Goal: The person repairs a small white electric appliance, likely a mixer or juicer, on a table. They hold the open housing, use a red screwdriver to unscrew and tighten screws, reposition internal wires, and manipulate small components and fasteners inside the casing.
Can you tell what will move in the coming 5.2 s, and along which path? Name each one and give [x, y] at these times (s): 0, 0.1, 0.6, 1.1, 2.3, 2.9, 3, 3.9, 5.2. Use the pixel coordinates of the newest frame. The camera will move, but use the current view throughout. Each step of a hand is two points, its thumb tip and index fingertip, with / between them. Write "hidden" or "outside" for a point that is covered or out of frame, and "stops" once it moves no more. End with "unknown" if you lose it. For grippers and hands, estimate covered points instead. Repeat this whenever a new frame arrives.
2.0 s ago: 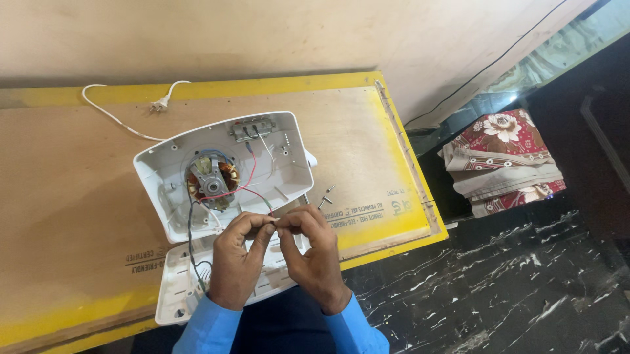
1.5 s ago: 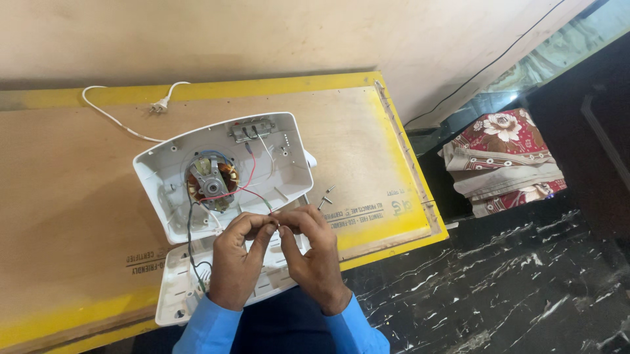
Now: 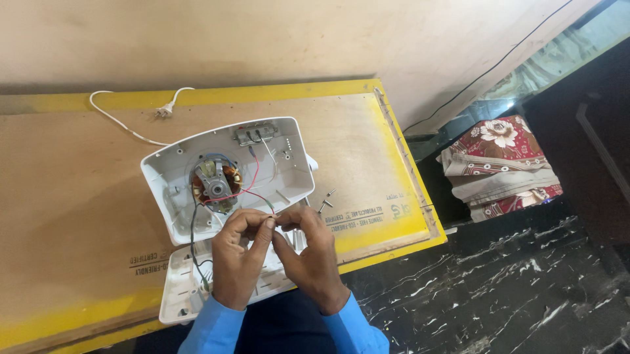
white appliance housing with motor: [229, 178] [229, 178] [229, 178] [229, 176] [225, 165] [223, 168] [223, 168] [226, 173] [229, 177]
red and dark green wire: [266, 201] [266, 201] [276, 195] [274, 185] [270, 183] stops
left hand: [271, 222]/[272, 223] [272, 220]/[273, 221] [247, 185]/[249, 177] [234, 136]/[233, 120] [222, 137]/[226, 131] [221, 137]/[224, 135] stops
right hand: [275, 233]/[281, 220] [274, 227]/[283, 217] [294, 176]/[296, 168] [291, 148]/[291, 142] [274, 140]/[275, 136] [273, 137]/[275, 134] [273, 136]/[276, 132] [272, 137]/[273, 133] [270, 136]/[268, 131]

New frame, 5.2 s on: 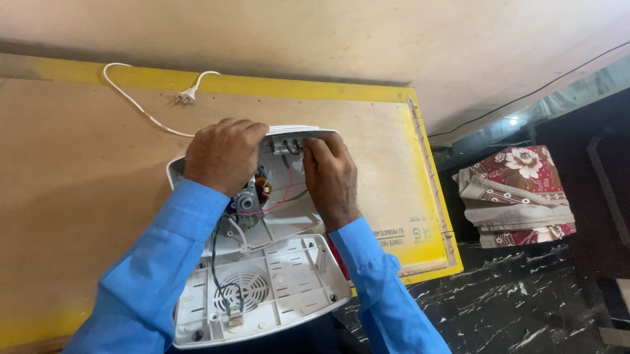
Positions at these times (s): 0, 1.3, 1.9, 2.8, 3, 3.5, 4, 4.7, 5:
red and dark green wire: [300, 196] [311, 189] stops
left hand: [254, 140]/[257, 140] [260, 134]/[264, 127] [128, 284]/[148, 274] [199, 348]/[201, 320] [206, 341]/[204, 319] [210, 337]/[205, 320] [209, 336]/[205, 322] [213, 334]/[197, 310] [211, 328]/[163, 301]
right hand: [307, 148]/[307, 142] [323, 166]/[330, 147] [253, 352]/[264, 310] [245, 335]/[253, 322] [243, 335]/[250, 323] [243, 330]/[251, 325] [245, 334]/[251, 326] [301, 330]/[308, 319] [358, 272]/[365, 261]

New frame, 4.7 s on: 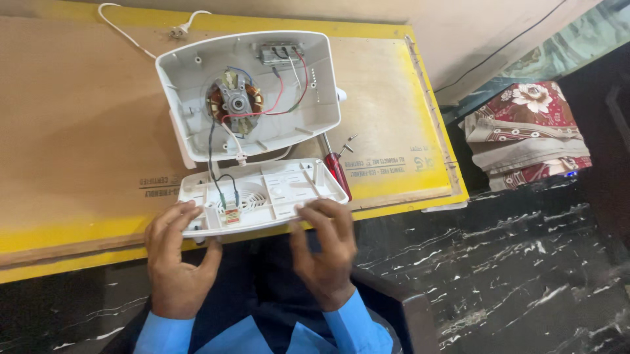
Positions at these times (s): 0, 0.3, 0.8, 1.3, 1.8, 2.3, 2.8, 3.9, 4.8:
red-handled screwdriver: [332, 161] [332, 161] [338, 158] [383, 171] [331, 211] [320, 199] [320, 203] [323, 204] [313, 211]
left hand: [215, 237]/[196, 208] [214, 236]/[165, 207] [230, 241]/[214, 216] [213, 233]/[215, 215] [227, 235]/[190, 197] [230, 219]/[215, 191] [228, 222]/[220, 202] [228, 221]/[219, 202] [228, 225]/[225, 207]
right hand: [297, 221]/[302, 208] [356, 187]/[362, 176] [340, 173]/[348, 170] [382, 199]/[384, 186] [373, 209]/[370, 196] [360, 199]/[358, 188] [362, 204]/[359, 191] [365, 205]/[366, 191] [354, 212]/[357, 198]

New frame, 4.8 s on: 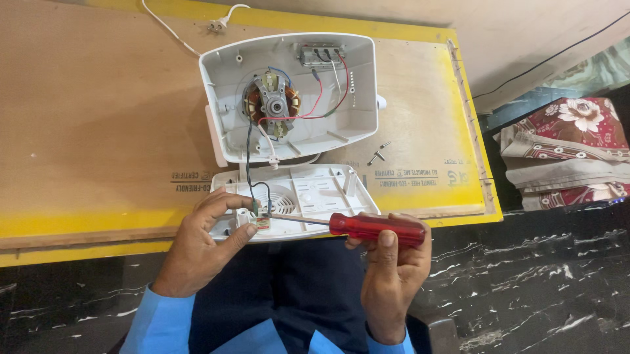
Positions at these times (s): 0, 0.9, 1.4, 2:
red-handled screwdriver: [346, 225] [360, 224] stops
left hand: [255, 229]/[253, 209] [250, 205]/[255, 206] [255, 208]/[247, 208] [256, 208]/[253, 206]
right hand: [389, 230]/[392, 215] [404, 228]/[404, 213] [397, 228]/[402, 214] [397, 231]/[401, 215]

